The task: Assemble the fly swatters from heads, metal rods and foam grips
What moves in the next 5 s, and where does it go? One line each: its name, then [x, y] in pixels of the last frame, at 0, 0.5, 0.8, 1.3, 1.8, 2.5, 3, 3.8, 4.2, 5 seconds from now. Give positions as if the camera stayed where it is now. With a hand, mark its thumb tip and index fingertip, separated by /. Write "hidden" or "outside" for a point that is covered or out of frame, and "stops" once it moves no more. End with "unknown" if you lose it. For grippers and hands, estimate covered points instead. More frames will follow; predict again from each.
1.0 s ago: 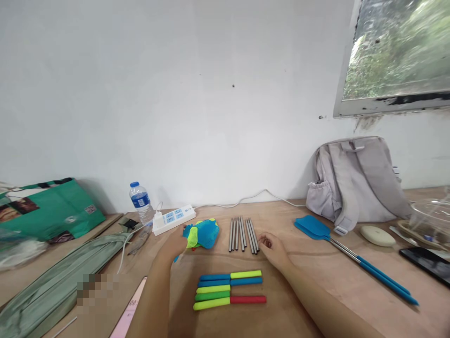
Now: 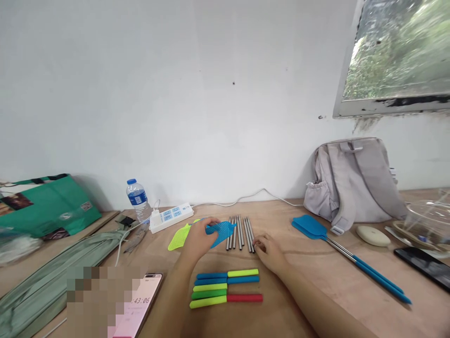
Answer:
blue swatter head: [219, 232] [209, 225] [209, 224] [213, 225] [212, 225] [219, 228] [218, 231] [212, 203] [181, 206] [164, 217]
telescopic metal rod: [251, 232] [255, 231] [268, 223] [274, 216] [271, 221] [274, 226] [275, 229] [259, 220] [229, 241] [213, 237]
left hand: [213, 233]/[220, 224] [205, 222]/[200, 216] [205, 211]/[205, 209] [210, 209]/[208, 206] [210, 210]/[208, 208] [214, 213]/[214, 212] [226, 231]/[218, 219] [215, 218]/[228, 215] [205, 212]/[210, 225] [186, 220]/[190, 224]
right hand: [259, 247]/[253, 246] [263, 243]/[258, 240] [278, 234]/[271, 232] [293, 221]/[285, 216] [289, 225]/[280, 220] [291, 228]/[286, 234] [295, 232]/[287, 232] [272, 223]/[270, 234] [250, 255]/[253, 268] [256, 274]/[251, 272]

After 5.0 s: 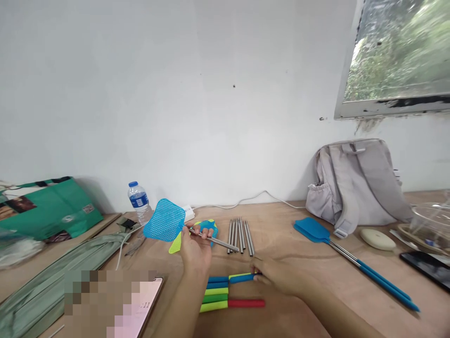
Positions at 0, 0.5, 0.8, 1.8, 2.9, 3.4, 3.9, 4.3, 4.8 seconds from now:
blue swatter head: [165, 221] [163, 230] [170, 231] [156, 254] [204, 211] [212, 207] [173, 198] [105, 210] [46, 227]
telescopic metal rod: [214, 240] [211, 240] [218, 244] [227, 270] [242, 233] [245, 240] [228, 245] [211, 246] [205, 246]
blue foam grip: [243, 278] [272, 235] [271, 257] [267, 276] [267, 249] [261, 259] [272, 286] [276, 272] [314, 262]
left hand: [187, 223]/[191, 227] [186, 229]/[183, 234] [192, 232]/[188, 238] [201, 263]/[217, 266] [230, 217]/[232, 214] [240, 224]/[242, 224] [198, 208]/[200, 213] [140, 210]/[142, 216] [83, 226]/[79, 226]
right hand: [258, 278]/[253, 276] [263, 244]/[261, 237] [266, 257]/[259, 254] [253, 281]/[257, 276] [261, 250]/[257, 246] [252, 249]/[250, 259] [249, 257]/[252, 275] [265, 259]/[273, 278] [302, 255]/[309, 273]

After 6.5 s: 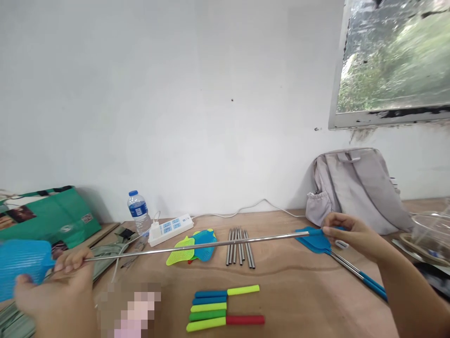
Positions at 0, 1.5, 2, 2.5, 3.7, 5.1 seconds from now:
blue swatter head: [22, 266] [101, 241] [83, 244] [137, 228] [204, 238] [197, 261]
telescopic metal rod: [193, 247] [271, 238] [274, 241] [269, 234] [261, 251] [252, 265]
blue foam grip: [330, 232] hidden hidden [386, 237] [305, 259] [282, 262]
left hand: [32, 275]/[49, 263] [82, 236]/[76, 245] [67, 241]/[58, 235] [117, 226]/[109, 219] [177, 245]/[170, 232] [203, 261]/[201, 243]

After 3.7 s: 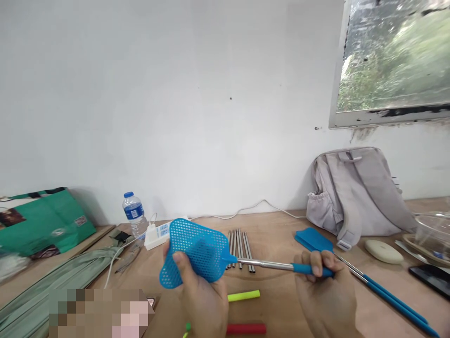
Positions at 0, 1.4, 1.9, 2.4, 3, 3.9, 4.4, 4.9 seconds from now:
blue swatter head: [195, 253] [187, 287] [283, 241] [300, 245] [320, 249] stops
telescopic metal rod: [264, 264] [256, 280] [323, 263] [336, 267] [350, 271] stops
blue foam grip: [313, 269] [292, 277] [370, 291] [386, 303] [404, 316] stops
telescopic metal rod: [250, 252] [250, 252] [250, 252] [250, 252] [248, 254] [266, 258] [271, 256] [295, 247]
yellow foam grip: [244, 296] [244, 296] [244, 296] [244, 296] [244, 296] [254, 292] [247, 258] [238, 263]
left hand: [172, 252]/[165, 237] [200, 270]/[198, 249] [135, 235]/[144, 230] [154, 235]/[156, 235] [208, 261]/[213, 263] [255, 297]/[257, 294] [250, 260]/[254, 251] [245, 264]/[253, 251]
right hand: [327, 257]/[333, 271] [284, 281]/[272, 277] [358, 293]/[345, 280] unknown

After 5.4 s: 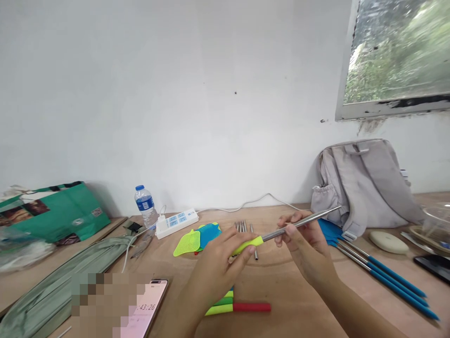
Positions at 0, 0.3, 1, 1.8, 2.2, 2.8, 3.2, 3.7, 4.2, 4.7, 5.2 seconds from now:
telescopic metal rod: [302, 223] [285, 230] [288, 252] [295, 241] [282, 239] [297, 249] [302, 253] [306, 250] [313, 260] [346, 309] hidden
yellow foam grip: [245, 246] [242, 247] [274, 268] [268, 259] [268, 253] [300, 251] [323, 250] [360, 248] [361, 248] [383, 265] [405, 275]
yellow swatter head: [188, 243] [188, 243] [188, 243] [188, 243] [188, 243] [195, 241] [197, 242] [200, 246] [204, 246] [217, 245] [251, 276]
left hand: [253, 249]/[261, 239] [251, 249]/[254, 240] [267, 273]/[278, 284] [269, 258]/[264, 267] [260, 256]/[258, 253] [200, 248]/[197, 241] stops
right hand: [288, 229]/[293, 225] [281, 225]/[284, 225] [300, 228]/[309, 249] [304, 228]/[308, 243] [287, 217]/[292, 225] [283, 229]/[280, 233] [289, 236]/[276, 230] [289, 233]/[281, 229] [293, 237]/[283, 230] [300, 257]/[291, 251] [313, 269]/[302, 264]

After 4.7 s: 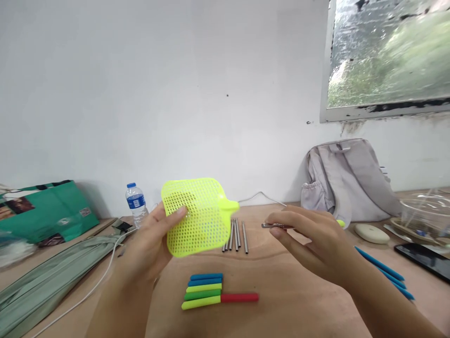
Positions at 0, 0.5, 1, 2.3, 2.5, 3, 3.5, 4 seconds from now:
telescopic metal rod: [283, 225] [292, 231] [285, 226] [257, 223] [261, 223] [256, 225] [245, 231] [244, 225]
yellow foam grip: [340, 223] [350, 223] [340, 221] [282, 222] [285, 221] [279, 223] [265, 232] [264, 224]
yellow swatter head: [198, 217] [223, 235] [220, 230] [211, 234] [215, 236] [209, 234] [190, 233] [189, 226]
left hand: [188, 205]/[194, 192] [211, 224]/[218, 207] [224, 223]/[224, 212] [221, 216]/[204, 197] [225, 216]/[206, 198] [218, 216]/[200, 194] [232, 236]/[235, 236] [226, 226]/[227, 230]
right hand: [277, 231]/[269, 227] [286, 238]/[275, 232] [274, 230]/[268, 229] [279, 223]/[287, 229] [279, 223]/[290, 229] [271, 227]/[282, 234] [263, 233]/[269, 241] [264, 222]/[267, 227]

